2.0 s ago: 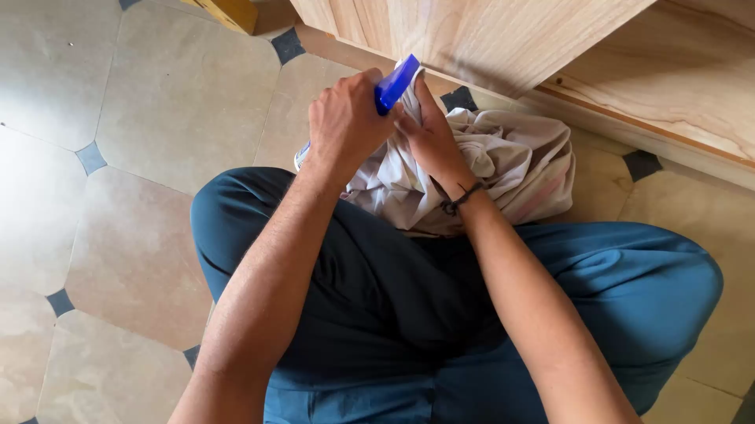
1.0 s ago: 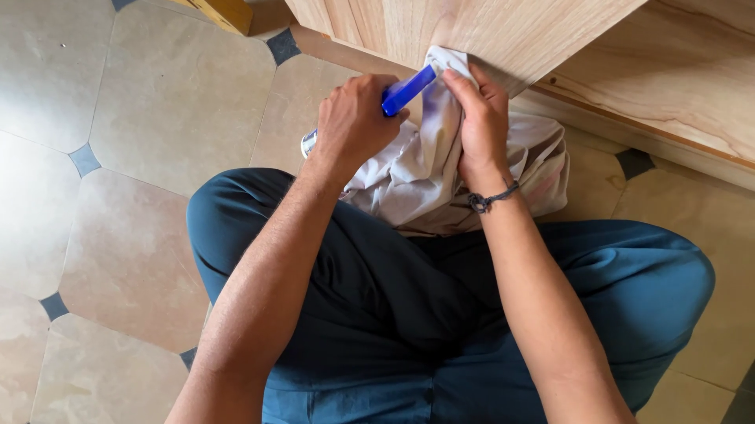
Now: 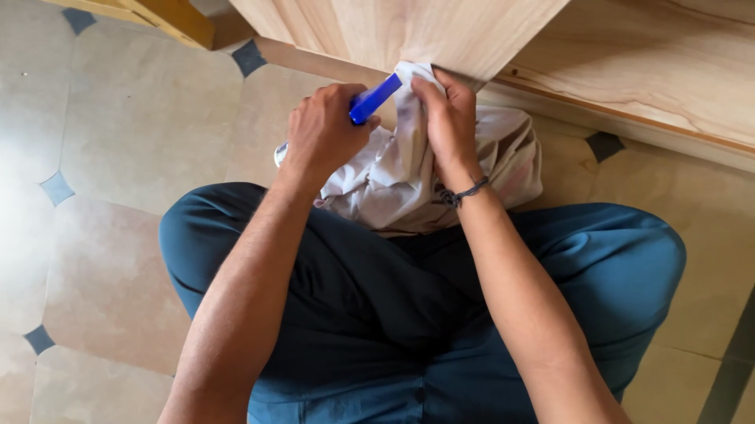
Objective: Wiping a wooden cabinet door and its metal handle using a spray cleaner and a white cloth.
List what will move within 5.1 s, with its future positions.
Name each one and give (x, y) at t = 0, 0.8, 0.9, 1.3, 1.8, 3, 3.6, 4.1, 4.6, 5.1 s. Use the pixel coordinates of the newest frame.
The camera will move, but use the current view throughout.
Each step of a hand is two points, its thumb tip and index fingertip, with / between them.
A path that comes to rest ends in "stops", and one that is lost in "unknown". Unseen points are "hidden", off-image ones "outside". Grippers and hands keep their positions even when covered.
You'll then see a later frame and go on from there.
left hand: (377, 120)/(368, 100) (379, 123)/(373, 105) (379, 123)/(371, 104) (378, 123)/(370, 104) (379, 125)/(369, 115) (381, 133)/(371, 116) stops
right hand: (418, 78)/(403, 83) (425, 83)/(410, 79) (423, 80)/(410, 71) (429, 76)/(416, 67) (425, 81)/(412, 76) (426, 82)/(412, 87) (430, 88)/(415, 90) (434, 86)/(419, 86) (437, 79)/(421, 81) (442, 81)/(428, 98)

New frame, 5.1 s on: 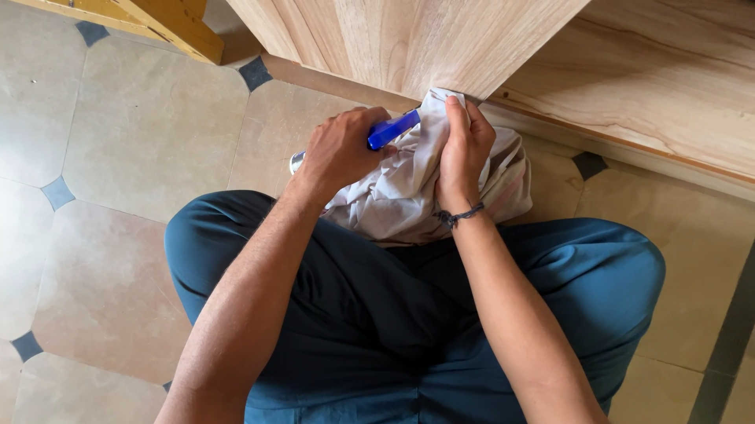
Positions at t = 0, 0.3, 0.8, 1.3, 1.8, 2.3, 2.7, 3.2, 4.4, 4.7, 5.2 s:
spray bottle with blue trigger head: (387, 132) (388, 128) (390, 127) (394, 133) (395, 138) (396, 138) (402, 140) (412, 146) (395, 140) (396, 139) (403, 148)
white cloth: (414, 179) (415, 180) (418, 180) (420, 181) (420, 184) (422, 183) (427, 183) (435, 178) (423, 189) (428, 195) (490, 197)
left hand: (396, 152)/(386, 128) (398, 147)/(385, 124) (401, 145)/(390, 123) (404, 150)/(394, 126) (409, 154)/(401, 124) (408, 155)/(403, 127) (414, 156)/(409, 126) (422, 151)/(423, 129) (399, 140)/(399, 122) (406, 143)/(398, 120) (454, 150)/(436, 117)
right hand: (456, 100)/(440, 116) (457, 105)/(442, 110) (466, 101)/(450, 106) (463, 106)/(447, 107) (469, 112)/(455, 110) (482, 111)/(465, 115) (502, 117)/(493, 111) (491, 107)/(494, 93) (440, 141)/(436, 120) (450, 139)/(437, 125) (597, 37)/outside

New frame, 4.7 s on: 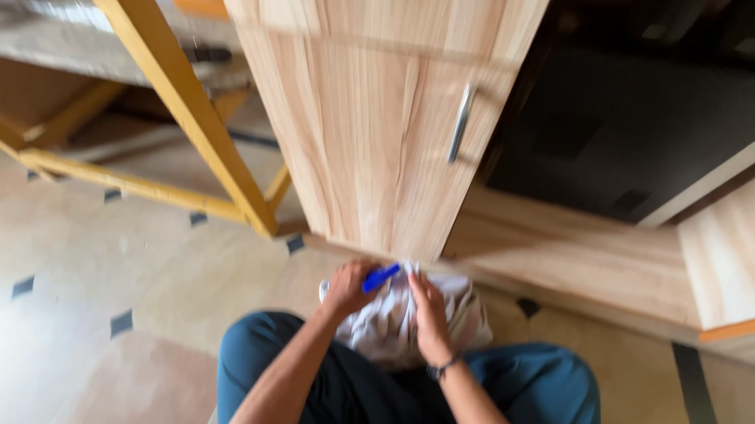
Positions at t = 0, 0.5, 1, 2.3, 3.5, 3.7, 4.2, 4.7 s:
spray bottle with blue trigger head: (376, 279) (382, 264) (385, 219) (388, 216) (372, 206) stops
white cloth: (399, 320) (430, 290) (418, 241) (422, 235) (412, 259) (418, 250) (408, 250) (403, 271)
left hand: (383, 282)/(378, 266) (410, 266)/(400, 249) (416, 215)/(410, 207) (421, 210)/(415, 201) (406, 207)/(399, 193) stops
right hand: (413, 277)/(405, 270) (465, 214)/(467, 199) (455, 126)/(459, 110) (474, 135)/(458, 142) (452, 168)/(456, 169) (461, 159)/(469, 154) (454, 139)/(448, 125) (441, 177)/(439, 166)

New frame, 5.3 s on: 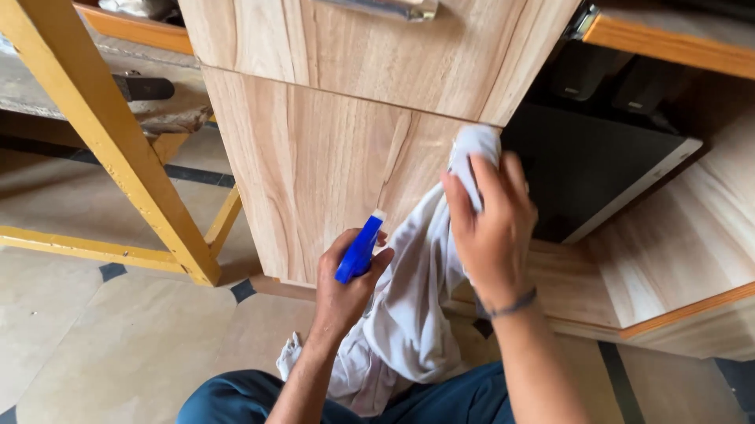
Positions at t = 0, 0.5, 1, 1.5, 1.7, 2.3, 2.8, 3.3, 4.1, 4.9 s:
white cloth: (409, 289) (402, 289) (398, 306) (405, 312) (399, 309) (405, 307) (399, 316) (395, 307) stops
left hand: (389, 253)/(381, 239) (389, 252)/(380, 236) (393, 252)/(383, 236) (393, 251)/(383, 236) (394, 252)/(384, 238) (398, 256)/(388, 240) (404, 259)/(393, 246) (393, 254)/(383, 237) (397, 256)/(388, 239) (397, 258)/(387, 242)
right hand: (444, 175)/(468, 163) (443, 149)/(466, 140) (441, 203)/(453, 194) (459, 219)/(442, 216) (444, 214)/(429, 214) (430, 214)/(429, 209) (426, 205)/(439, 211) (411, 192)/(453, 149) (424, 228)/(455, 192) (432, 231)/(442, 206)

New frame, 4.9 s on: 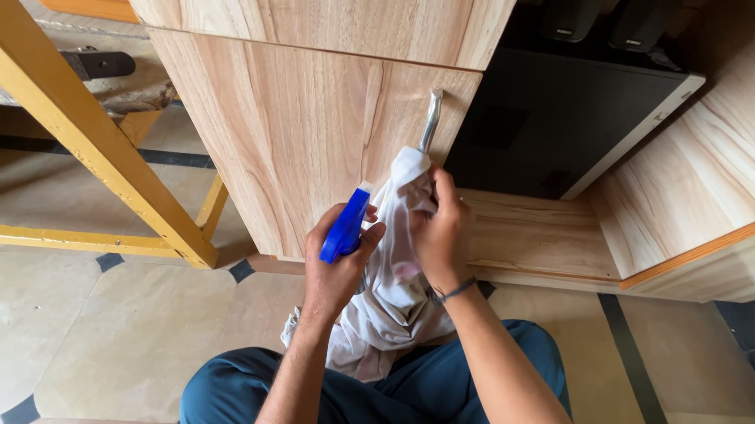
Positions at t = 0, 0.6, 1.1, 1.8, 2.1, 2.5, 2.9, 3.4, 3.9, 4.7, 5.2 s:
spray bottle with blue trigger head: (343, 231) (353, 234) (361, 236) (364, 242) (368, 238) (358, 237) (354, 238) (350, 236) (357, 237) (332, 237) (322, 234)
white cloth: (386, 283) (396, 284) (407, 277) (402, 302) (416, 272) (409, 263) (406, 271) (410, 263) (407, 263) (392, 269) (373, 278)
left hand: (384, 228)/(373, 212) (393, 243)/(390, 230) (387, 236)/(385, 223) (398, 257)/(395, 241) (404, 244)/(396, 235) (397, 242)/(388, 235) (393, 243)/(384, 236) (390, 237)/(381, 224) (395, 237)/(386, 228) (373, 235)/(367, 225) (363, 231)/(353, 220)
right hand: (419, 197)/(427, 170) (415, 227)/(434, 256) (426, 267)/(421, 247) (416, 249)/(414, 225) (446, 170)/(450, 147) (420, 118)/(431, 115) (437, 120)/(447, 97) (455, 107)/(467, 102) (461, 108)/(463, 126) (418, 124)/(434, 116) (402, 150)/(406, 125)

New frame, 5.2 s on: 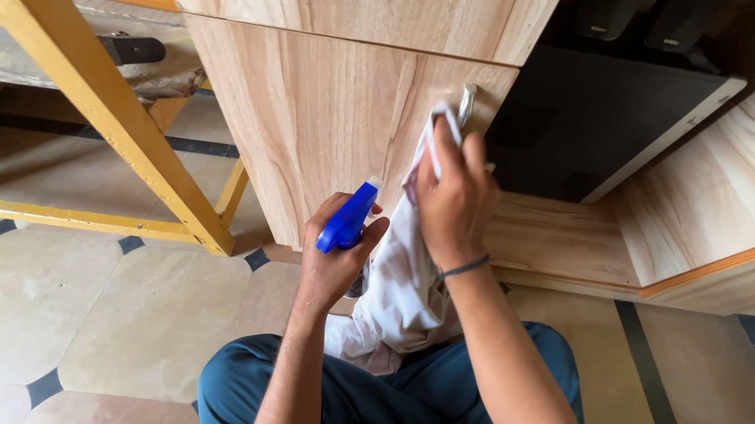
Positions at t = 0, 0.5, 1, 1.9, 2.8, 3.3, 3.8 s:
spray bottle with blue trigger head: (346, 223) (338, 225) (331, 222) (295, 217) (261, 220) (246, 221) (231, 221)
white cloth: (395, 269) (396, 267) (385, 280) (366, 274) (334, 286) (338, 250) (319, 262)
left hand: (386, 221)/(377, 211) (382, 223)/(370, 212) (376, 221)/(365, 208) (335, 208)/(326, 198) (296, 220)/(288, 206) (279, 215)/(269, 210) (265, 211)/(257, 201)
right hand: (431, 142)/(438, 116) (420, 138)/(447, 94) (388, 166)/(394, 129) (358, 160)/(370, 126) (323, 194)/(312, 158) (340, 94)/(338, 59) (294, 144)/(287, 113)

